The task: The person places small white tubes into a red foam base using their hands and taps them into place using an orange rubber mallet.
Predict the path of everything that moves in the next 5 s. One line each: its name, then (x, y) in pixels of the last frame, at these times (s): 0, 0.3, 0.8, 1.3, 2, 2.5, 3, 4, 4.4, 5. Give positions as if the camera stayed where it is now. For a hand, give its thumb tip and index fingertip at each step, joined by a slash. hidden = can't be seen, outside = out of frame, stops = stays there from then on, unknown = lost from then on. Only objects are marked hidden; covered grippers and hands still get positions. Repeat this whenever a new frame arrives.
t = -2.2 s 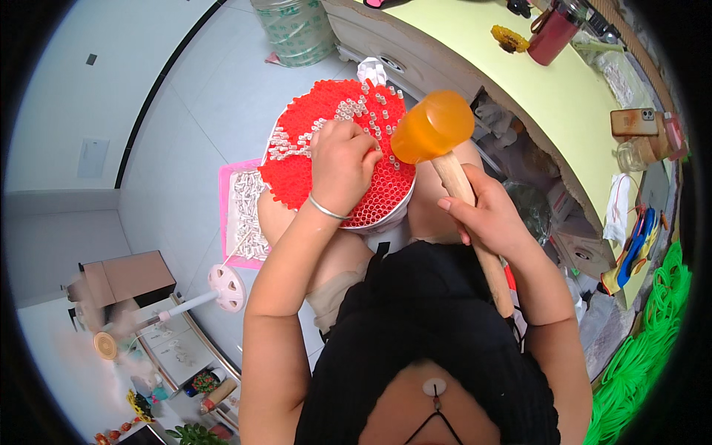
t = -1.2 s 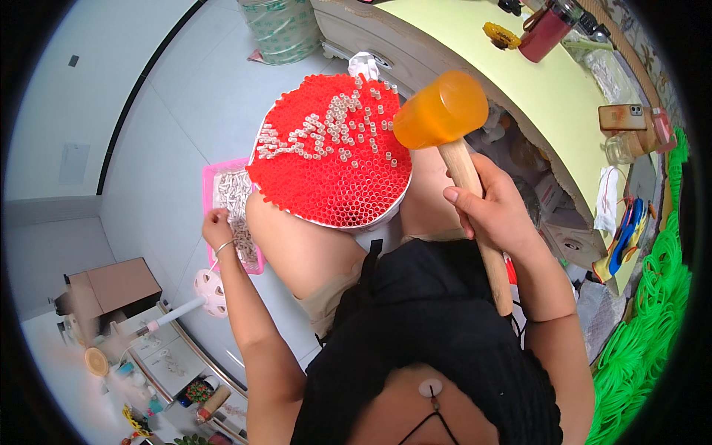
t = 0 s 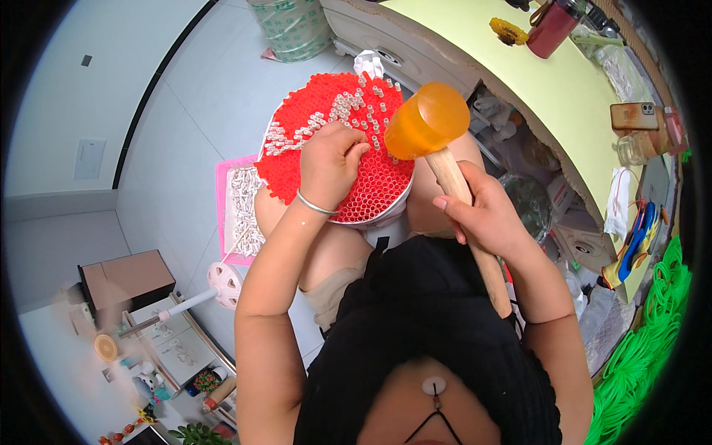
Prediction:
orange rubber mallet: (442, 162) (438, 164) (408, 145) (477, 146) (413, 165) (469, 151) (461, 157) (443, 167) (450, 167) (443, 168)
left hand: (364, 144)/(361, 139) (363, 145)/(361, 138) (326, 140)/(324, 133) (370, 150)/(373, 144) (242, 150)/(243, 149) (271, 222)/(271, 223) (240, 178)/(240, 176) (368, 157)/(365, 155) (368, 159)/(371, 156) (375, 159)/(376, 157)
right hand: (436, 201)/(435, 183) (431, 202)/(432, 186) (413, 185)/(421, 157) (464, 173)/(466, 167) (418, 187)/(430, 159) (458, 186)/(460, 166) (450, 191)/(451, 175) (435, 205)/(436, 185) (443, 203)/(442, 184) (438, 204)/(436, 186)

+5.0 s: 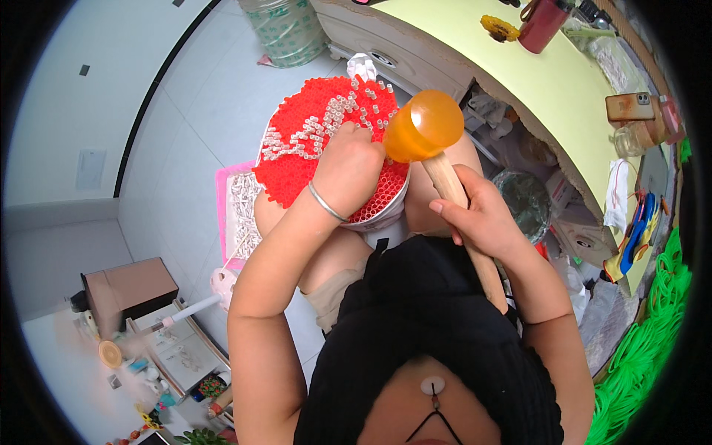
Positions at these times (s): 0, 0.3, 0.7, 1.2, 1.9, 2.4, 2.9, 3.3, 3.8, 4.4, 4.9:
orange rubber mallet: (438, 167) (430, 159) (434, 148) (442, 158) (437, 165) (404, 170) (444, 157) (445, 161) (449, 166) (415, 160) (459, 135)
small white tube: hidden hidden hidden hidden hidden hidden hidden (332, 161) (359, 160) hidden hidden
left hand: (371, 161)/(373, 159) (278, 149)/(272, 142) (268, 221)/(268, 219) (236, 198)/(234, 194) (365, 160)/(364, 151) (243, 188)/(240, 190) (253, 217)/(251, 220) (321, 162)/(322, 155) (353, 159)/(355, 152) (322, 157)/(321, 141) (350, 145)/(352, 137)
right hand: (433, 203)/(432, 186) (423, 204)/(424, 175) (423, 190)/(430, 175) (431, 193)/(436, 178) (430, 201)/(431, 187) (409, 203)/(418, 179) (432, 195)/(438, 179) (436, 197)/(437, 182) (442, 200)/(441, 183) (409, 204)/(416, 185) (443, 174)/(441, 141)

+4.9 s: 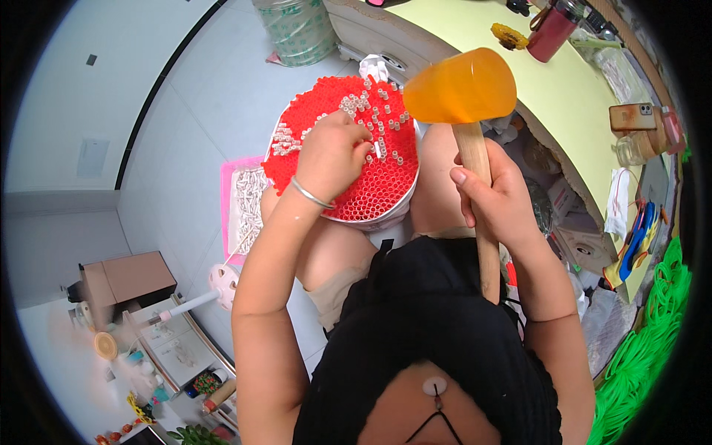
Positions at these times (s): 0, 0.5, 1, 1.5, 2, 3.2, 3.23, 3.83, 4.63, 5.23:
orange rubber mallet: (468, 137) (474, 153) (464, 158) (455, 162) (443, 162) (440, 164) (440, 164) (431, 145) (432, 154) (441, 170)
left hand: (360, 143)/(362, 136) (365, 144)/(367, 137) (367, 156)/(367, 150) (372, 156)/(369, 152) (370, 159)/(367, 153) (375, 157)/(370, 152) (375, 158)/(370, 151) (259, 210)/(257, 211) (247, 211)/(246, 212) (372, 169)/(369, 165)
right hand: (452, 174)/(450, 142) (462, 181)/(462, 174) (453, 188)/(453, 177) (443, 194)/(446, 186) (434, 194)/(437, 185) (432, 196)/(433, 183) (432, 196)/(433, 183) (429, 192)/(432, 158) (425, 191)/(436, 178) (434, 206)/(439, 189)

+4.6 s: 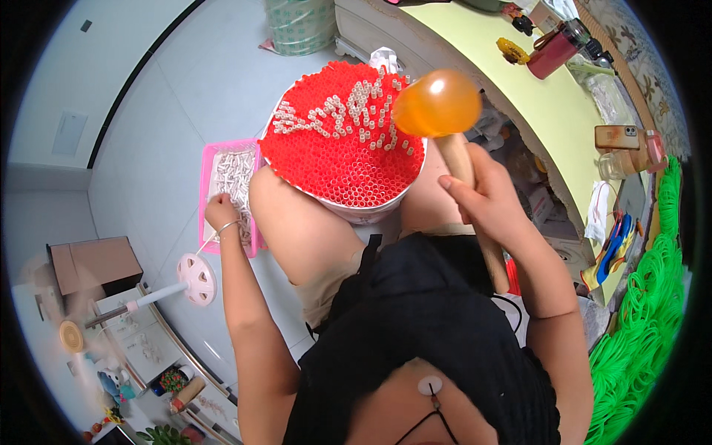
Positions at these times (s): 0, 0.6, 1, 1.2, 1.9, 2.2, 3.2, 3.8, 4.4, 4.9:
orange rubber mallet: (451, 146) (455, 162) (454, 161) (449, 164) (465, 148) (470, 149) (444, 155) (427, 159) (460, 155) (467, 158)
small white tube: hidden hidden hidden hidden hidden hidden (343, 128) (357, 137) (389, 145) hidden
left hand: (229, 193)/(228, 195) (384, 155)/(382, 150) (381, 151)/(380, 148) (382, 152)/(382, 150) (379, 145)/(377, 141) (353, 137)/(357, 124) (338, 131)/(344, 123) (349, 141)/(349, 134) (381, 153)/(385, 146) (385, 153)/(391, 148)
right hand: (442, 179)/(450, 170) (448, 196)/(450, 181) (447, 195)/(448, 182) (445, 197)/(447, 183) (459, 180)/(456, 170) (459, 179)/(455, 170) (441, 194)/(445, 178) (428, 186)/(439, 172) (454, 190)/(453, 179) (461, 190)/(457, 180)

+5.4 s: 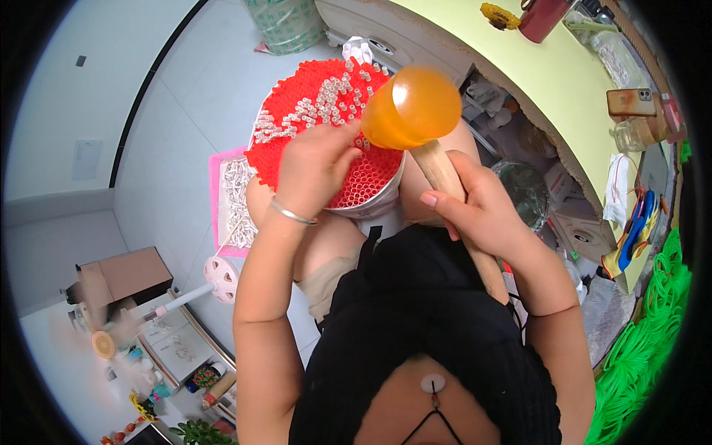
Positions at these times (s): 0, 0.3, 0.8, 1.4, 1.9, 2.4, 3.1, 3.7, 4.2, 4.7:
orange rubber mallet: (429, 156) (411, 162) (456, 148) (441, 145) (434, 151) (410, 149) (406, 134) (437, 154) (407, 171) (471, 153)
small white tube: hidden hidden hidden hidden hidden hidden hidden (296, 148) (322, 154) hidden
left hand: (348, 149)/(351, 129) (234, 178)/(234, 179) (253, 212)/(256, 213) (344, 148)/(349, 133) (353, 148)/(369, 120) (258, 208)/(256, 208) (233, 198)/(236, 200) (286, 154)/(288, 145) (314, 158)/(314, 148) (368, 152)/(373, 148)
right hand: (425, 198)/(427, 179) (414, 195)/(426, 179) (444, 187)/(448, 171) (434, 182)/(436, 170) (429, 191)/(428, 178) (401, 188)/(411, 170) (408, 180)/(420, 153) (415, 203)/(420, 177) (411, 197)/(417, 175) (460, 183)/(462, 180)

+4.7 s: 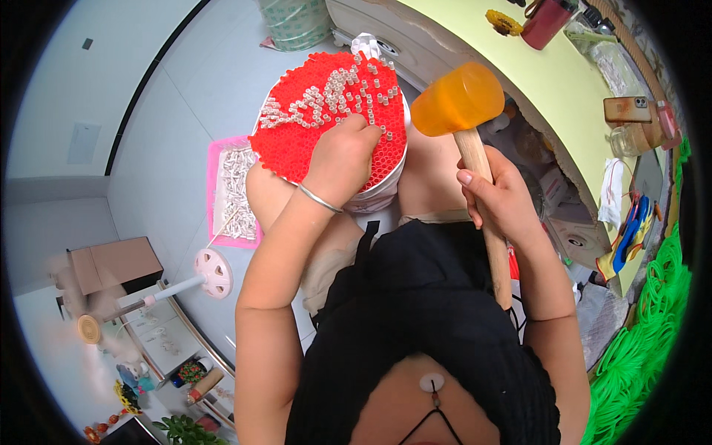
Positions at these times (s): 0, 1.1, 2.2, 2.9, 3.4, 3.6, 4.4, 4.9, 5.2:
orange rubber mallet: (468, 142) (463, 137) (448, 146) (401, 157) (471, 148) (463, 146) (451, 150) (436, 151) (416, 165)
left hand: (369, 141)/(374, 137) (257, 209)/(259, 210) (363, 142)/(364, 137) (250, 194)/(247, 199) (255, 205)/(256, 206) (233, 205)/(234, 207) (373, 141)/(375, 136) (358, 140)/(357, 121) (239, 182)/(236, 184)
right hand: (458, 170)/(460, 168) (449, 172)/(455, 168) (441, 178)/(443, 172) (409, 189)/(425, 179) (458, 178)/(462, 172) (450, 176)/(453, 171) (443, 182)/(443, 174) (431, 189)/(435, 178) (416, 192)/(430, 177)

